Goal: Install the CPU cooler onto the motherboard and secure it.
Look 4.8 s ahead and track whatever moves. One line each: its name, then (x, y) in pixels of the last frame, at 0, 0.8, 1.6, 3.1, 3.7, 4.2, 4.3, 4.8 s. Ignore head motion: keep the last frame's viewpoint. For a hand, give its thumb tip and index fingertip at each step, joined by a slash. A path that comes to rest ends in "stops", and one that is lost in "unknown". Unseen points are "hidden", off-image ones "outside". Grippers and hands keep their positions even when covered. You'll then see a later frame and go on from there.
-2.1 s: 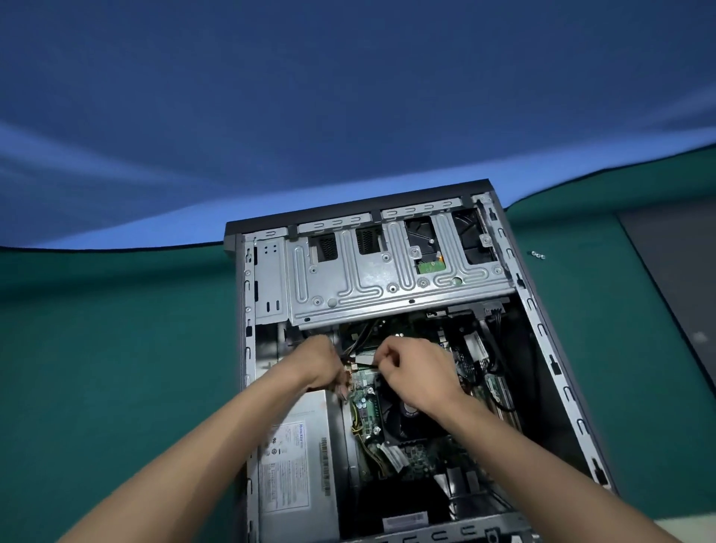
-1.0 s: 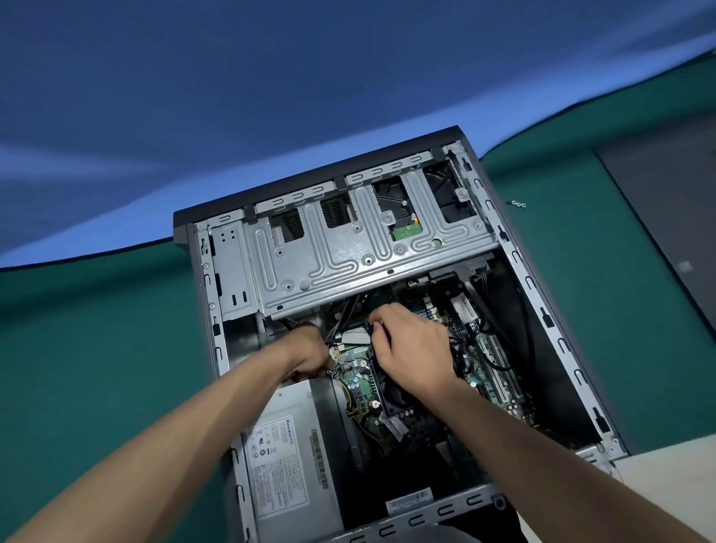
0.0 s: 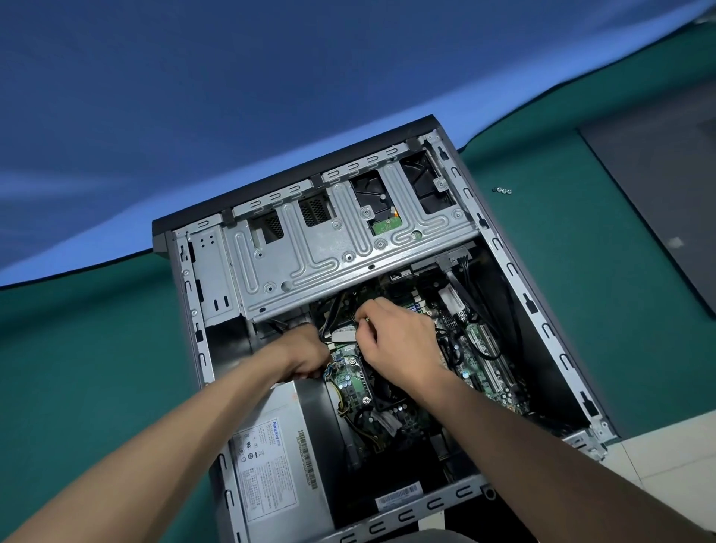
green and yellow screwdriver: hidden hidden hidden (545, 232) (533, 329) (461, 294) (462, 298) (487, 314)
left hand: (316, 358)/(322, 371) (307, 358)/(315, 368) (422, 391)/(387, 330) (418, 390)/(394, 318) (415, 387)/(392, 318) (429, 389)/(395, 304) (434, 391)/(399, 299) (439, 392)/(401, 294)
right hand: (361, 319)/(358, 317) (360, 320)/(353, 318) (445, 342)/(436, 341) (558, 266)/(555, 260) (537, 308)/(553, 297) (463, 277)/(473, 271) (465, 283)/(474, 276) (495, 287)/(510, 284)

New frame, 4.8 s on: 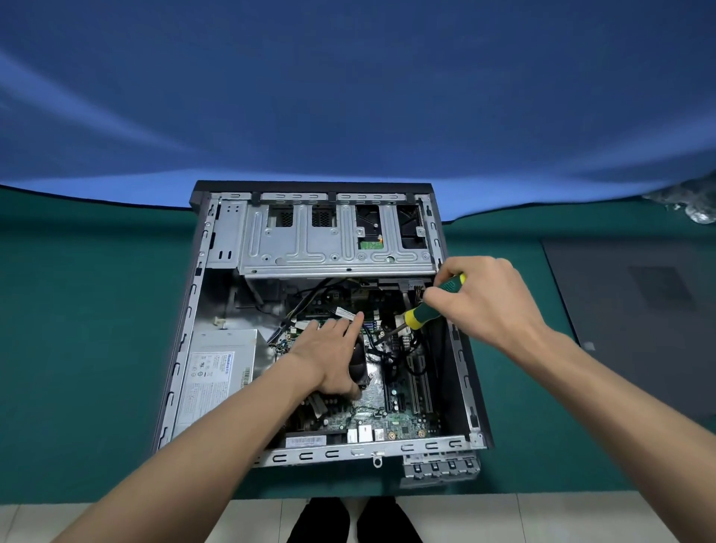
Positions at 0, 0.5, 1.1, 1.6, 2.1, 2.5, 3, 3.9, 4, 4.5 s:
green and yellow screwdriver: (417, 317) (405, 320) (402, 319) (399, 318) (378, 311) (371, 315) (374, 320) (371, 322) (373, 315) (377, 322)
left hand: (368, 392)/(364, 304) (365, 397)/(364, 307) (356, 330)/(356, 329) (351, 317)/(345, 336) (350, 315)/(342, 324) (341, 321)/(338, 324) (336, 326)/(339, 322) (337, 325)/(338, 321) (340, 320)/(339, 321) (342, 316)/(339, 320)
right hand: (428, 299)/(439, 301) (419, 300)/(426, 303) (410, 294)/(420, 298) (404, 288)/(420, 298) (368, 281)/(383, 273) (361, 293)/(374, 272) (364, 282)/(378, 265) (368, 291)/(378, 251) (376, 291)/(381, 257) (368, 289)/(385, 267)

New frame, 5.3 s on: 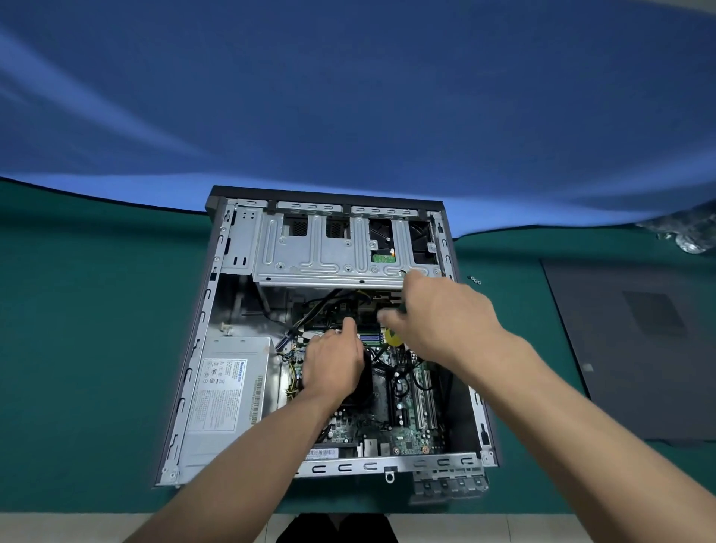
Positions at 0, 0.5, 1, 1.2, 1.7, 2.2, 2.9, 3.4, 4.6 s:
green and yellow screwdriver: (394, 336) (394, 335) (393, 335) (389, 337) (391, 335) (391, 334) (396, 330) (392, 330) (422, 362)
right hand: (383, 296)/(404, 284) (389, 290)/(408, 282) (393, 287)/(408, 282) (390, 306)/(403, 282) (388, 301)/(403, 283) (383, 294)/(405, 289) (397, 286)/(410, 289) (385, 298)/(402, 286) (440, 329)/(449, 332)

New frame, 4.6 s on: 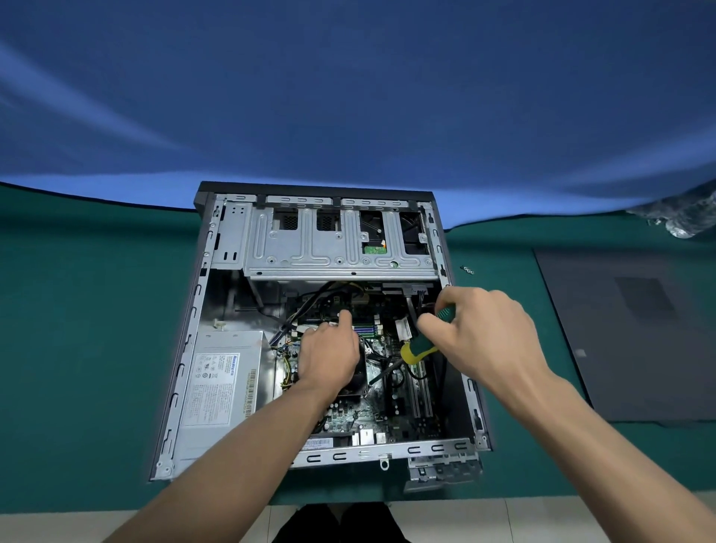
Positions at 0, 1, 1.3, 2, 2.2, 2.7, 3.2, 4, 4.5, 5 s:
green and yellow screwdriver: (414, 350) (412, 357) (406, 357) (398, 354) (400, 353) (397, 359) (397, 358) (399, 360) (394, 359) (390, 359)
left hand: (346, 322)/(343, 324) (345, 322)/(342, 324) (352, 320)/(343, 325) (363, 326)/(346, 332) stops
right hand: (430, 317)/(440, 320) (428, 320)/(437, 327) (411, 313)/(429, 324) (392, 312)/(416, 306) (398, 305)/(427, 313) (385, 308)/(410, 312) (389, 318)/(409, 305) (390, 305)/(415, 313) (384, 321)/(401, 311) (381, 329)/(399, 317)

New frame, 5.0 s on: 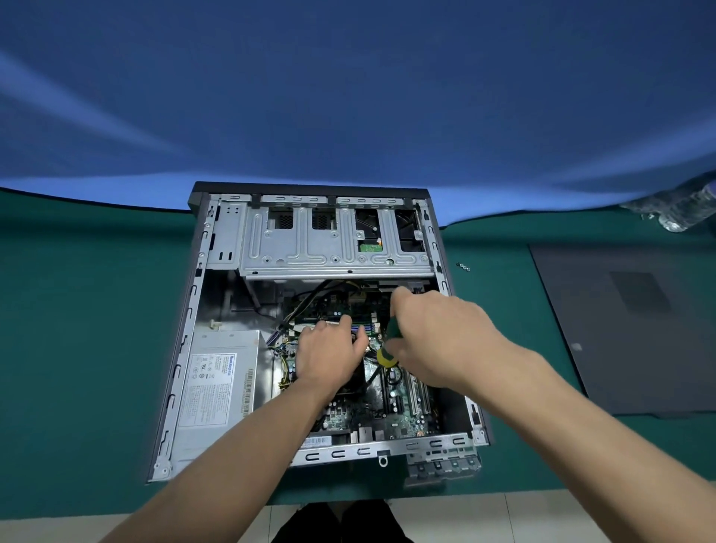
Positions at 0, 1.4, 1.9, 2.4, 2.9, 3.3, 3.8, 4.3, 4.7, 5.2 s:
green and yellow screwdriver: (387, 356) (388, 353) (383, 356) (387, 352) (389, 351) (387, 355) (387, 362) (389, 357) (392, 357) (340, 290)
left hand: (360, 323)/(341, 327) (360, 323)/(343, 327) (360, 323)/(343, 327) (360, 323)/(342, 328) (359, 324)/(342, 328) (359, 324)/(342, 328) (359, 324)/(342, 327) (360, 324)/(343, 329) (360, 323)/(351, 337) (371, 330)/(358, 338)
right hand: (378, 326)/(396, 314) (375, 324)/(391, 300) (375, 317)/(391, 294) (374, 306)/(399, 300) (379, 316)/(397, 298) (373, 321)/(401, 316) (372, 324)/(394, 307) (379, 317)/(402, 308) (385, 300)/(417, 316) (354, 243)/(369, 261)

